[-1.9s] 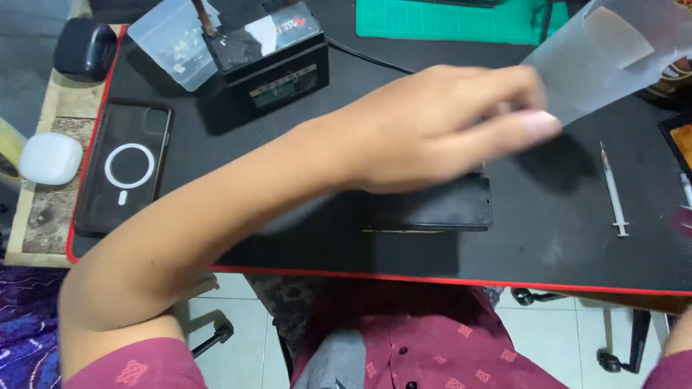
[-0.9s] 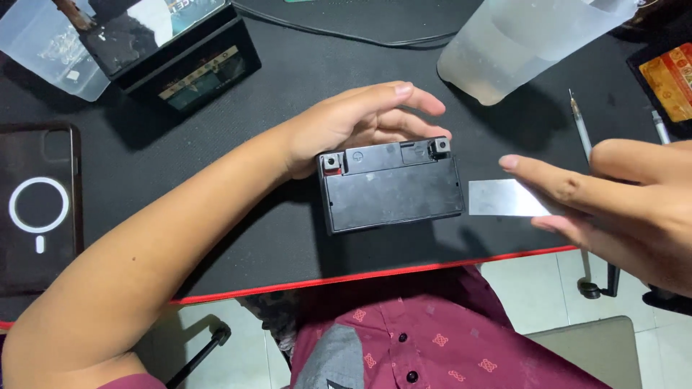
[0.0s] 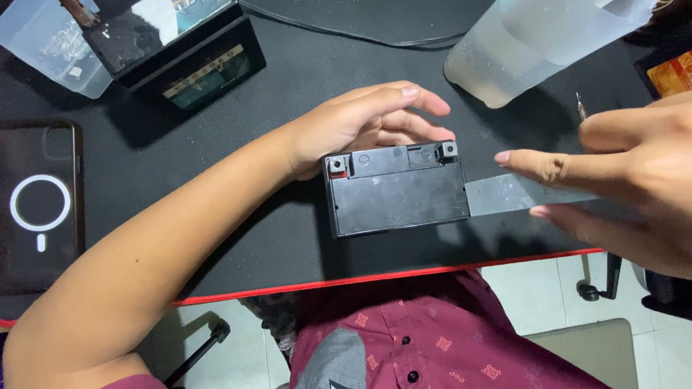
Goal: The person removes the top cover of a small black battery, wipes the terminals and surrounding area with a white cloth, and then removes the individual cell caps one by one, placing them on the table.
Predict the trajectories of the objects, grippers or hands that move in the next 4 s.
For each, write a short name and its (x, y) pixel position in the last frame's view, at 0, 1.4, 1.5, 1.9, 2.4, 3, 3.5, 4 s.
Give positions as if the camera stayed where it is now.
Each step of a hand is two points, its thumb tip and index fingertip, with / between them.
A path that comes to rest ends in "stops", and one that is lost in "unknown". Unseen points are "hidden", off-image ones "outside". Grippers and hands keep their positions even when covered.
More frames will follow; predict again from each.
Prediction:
steel ruler: (573, 189) (573, 165) (572, 166) (559, 186) (553, 183) (552, 160) (578, 129) (567, 139)
left hand: (412, 90)/(444, 115) (413, 95)/(440, 115) (413, 95)/(442, 115) (418, 108)/(419, 139) (420, 110)/(446, 141) (413, 100)/(437, 121) (414, 98)/(437, 115) (414, 92)/(428, 105)
right hand: (542, 211)/(496, 151) (539, 200)/(492, 143) (538, 200)/(494, 147) (528, 211)/(494, 162) (521, 205)/(493, 152) (507, 185)/(507, 108) (482, 136)/(463, 103) (467, 144)/(460, 120)

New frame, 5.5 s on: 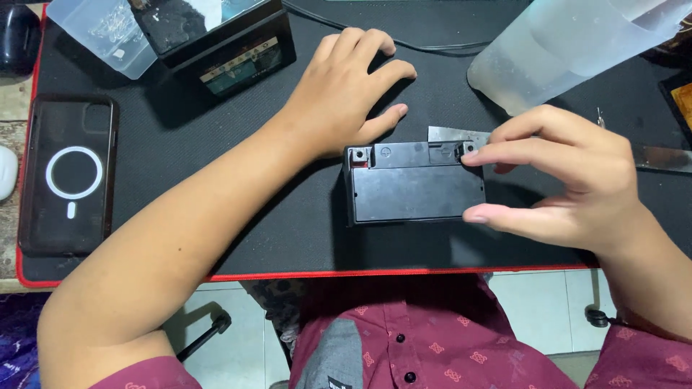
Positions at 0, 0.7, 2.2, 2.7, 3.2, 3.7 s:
flat black battery cover: (417, 192) (419, 177) (417, 56) (393, 103) (379, 80) (374, 89)
steel ruler: (584, 150) (584, 150) (584, 150) (584, 150) (584, 150) (559, 148)
left hand: (402, 108)/(407, 72) (404, 108)/(408, 73) (386, 40)/(400, 46) (406, 128)/(405, 90) (373, 96)/(357, 75) (364, 112)/(354, 75)
right hand: (461, 213)/(473, 158) (486, 185)/(491, 159) (470, 76)/(467, 66) (438, 109)/(443, 107) (456, 109)/(457, 98) (538, 166)/(557, 132)

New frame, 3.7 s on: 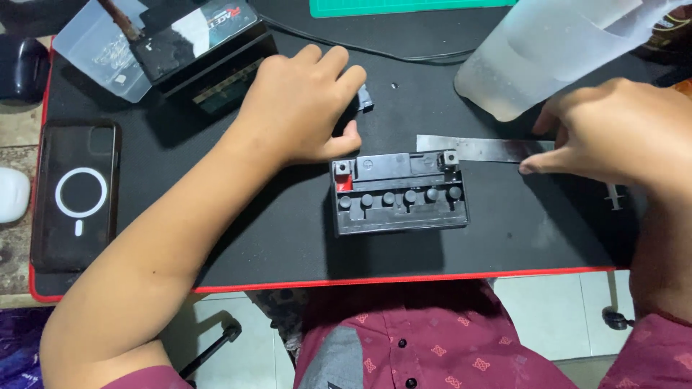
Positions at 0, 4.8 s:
left hand: (352, 123)/(339, 89) (425, 69)/outside

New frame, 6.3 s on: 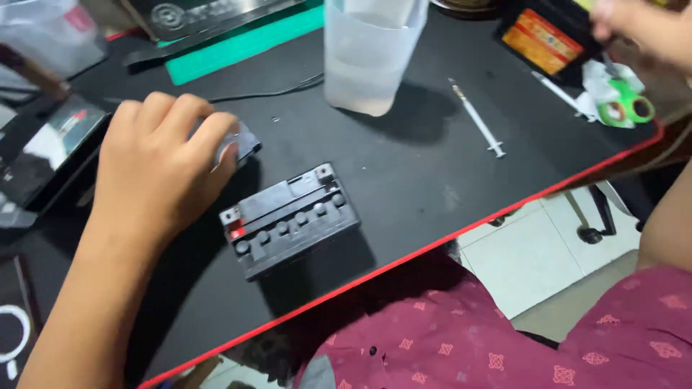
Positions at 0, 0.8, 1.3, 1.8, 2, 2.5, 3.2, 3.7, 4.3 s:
flat black battery cover: (236, 148) (236, 148) (236, 148) (236, 148) (236, 148) hidden hidden (198, 161) (193, 158)
crumpled white tissue: (605, 86) (623, 66) (519, 77) (239, 112) (234, 121) (226, 131) (222, 129) (224, 101) (235, 78)
left hand: (224, 142)/(225, 134) (224, 149)/(214, 133) (199, 129)/(212, 114) (205, 132)/(198, 120) (187, 128)/(195, 118) (218, 172)/(182, 141) (204, 174)/(174, 143) stops
right hand: (611, 28)/(626, 36) (680, 53)/(681, 46) (502, 120)/(487, 120) (246, 127)/(208, 122) (247, 132)/(206, 115) (254, 147)/(226, 152) (249, 165)/(211, 156) (274, 141)/(225, 125) (277, 115)/(233, 97)

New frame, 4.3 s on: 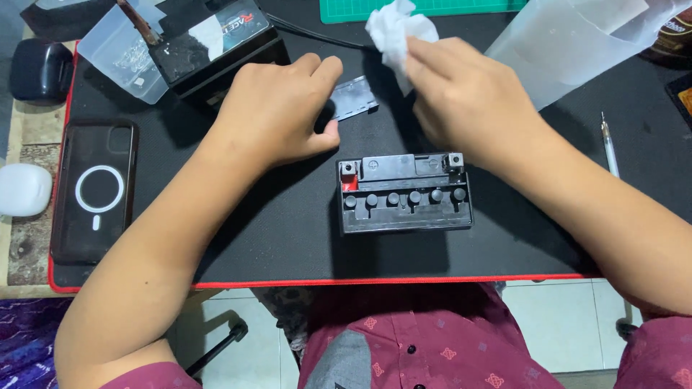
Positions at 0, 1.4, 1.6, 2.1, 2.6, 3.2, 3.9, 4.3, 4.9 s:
crumpled white tissue: (400, 38) (400, 82) (398, 81) (358, 99) (393, 107) (451, 118) (461, 195) (459, 186) (447, 176)
left hand: (330, 122)/(319, 84) (314, 91)/(333, 66) (323, 90)/(353, 65) (343, 81)/(332, 82) (377, 103)/(386, 89) (390, 108)/(395, 77) (384, 107)/(394, 78) stops
right hand: (429, 89)/(401, 55) (422, 98)/(408, 92) (416, 90)/(407, 90) (422, 74)/(409, 73) (417, 105)/(402, 66) (472, 99)/(476, 96) (488, 210)/(463, 177) (483, 197)/(466, 170) (468, 169)/(476, 168)

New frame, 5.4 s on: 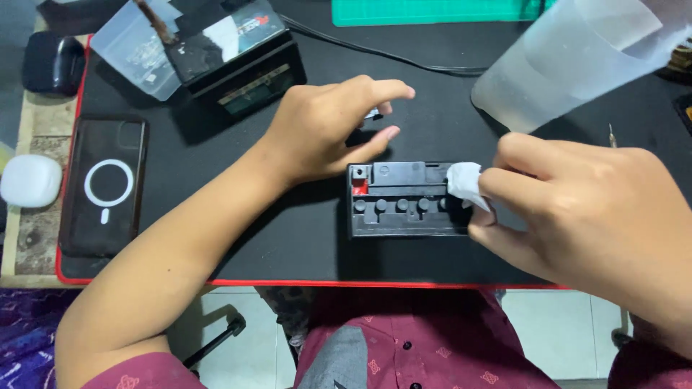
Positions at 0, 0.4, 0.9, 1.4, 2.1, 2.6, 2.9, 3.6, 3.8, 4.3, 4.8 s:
small black battery with red terminal: (413, 200) (413, 200) (413, 200) (413, 200) (413, 200) (413, 200) (413, 200) (413, 200) (415, 201) (421, 226) (420, 223)
crumpled white tissue: (466, 184) (466, 180) (466, 180) (467, 181) (465, 179) (487, 121) (463, 138) (506, 168) (491, 185) (507, 209) (503, 233)
left hand: (393, 126)/(407, 95) (393, 131)/(407, 100) (397, 131)/(412, 105) (398, 130)/(413, 107) (399, 131)/(414, 108) (398, 131)/(414, 110) (398, 133)/(414, 112) (388, 105)/(405, 146) (406, 140)/(418, 165) (409, 221)/(428, 195) (409, 227)/(427, 193)
right hand: (479, 201)/(518, 202) (479, 204)/(503, 193) (494, 184)/(501, 191) (496, 177)/(503, 193) (492, 178)/(479, 173) (503, 146)/(475, 146) (496, 156)/(457, 133) (509, 170)/(477, 143) (501, 184)/(456, 165) (512, 202)/(467, 190) (510, 237)/(491, 230)

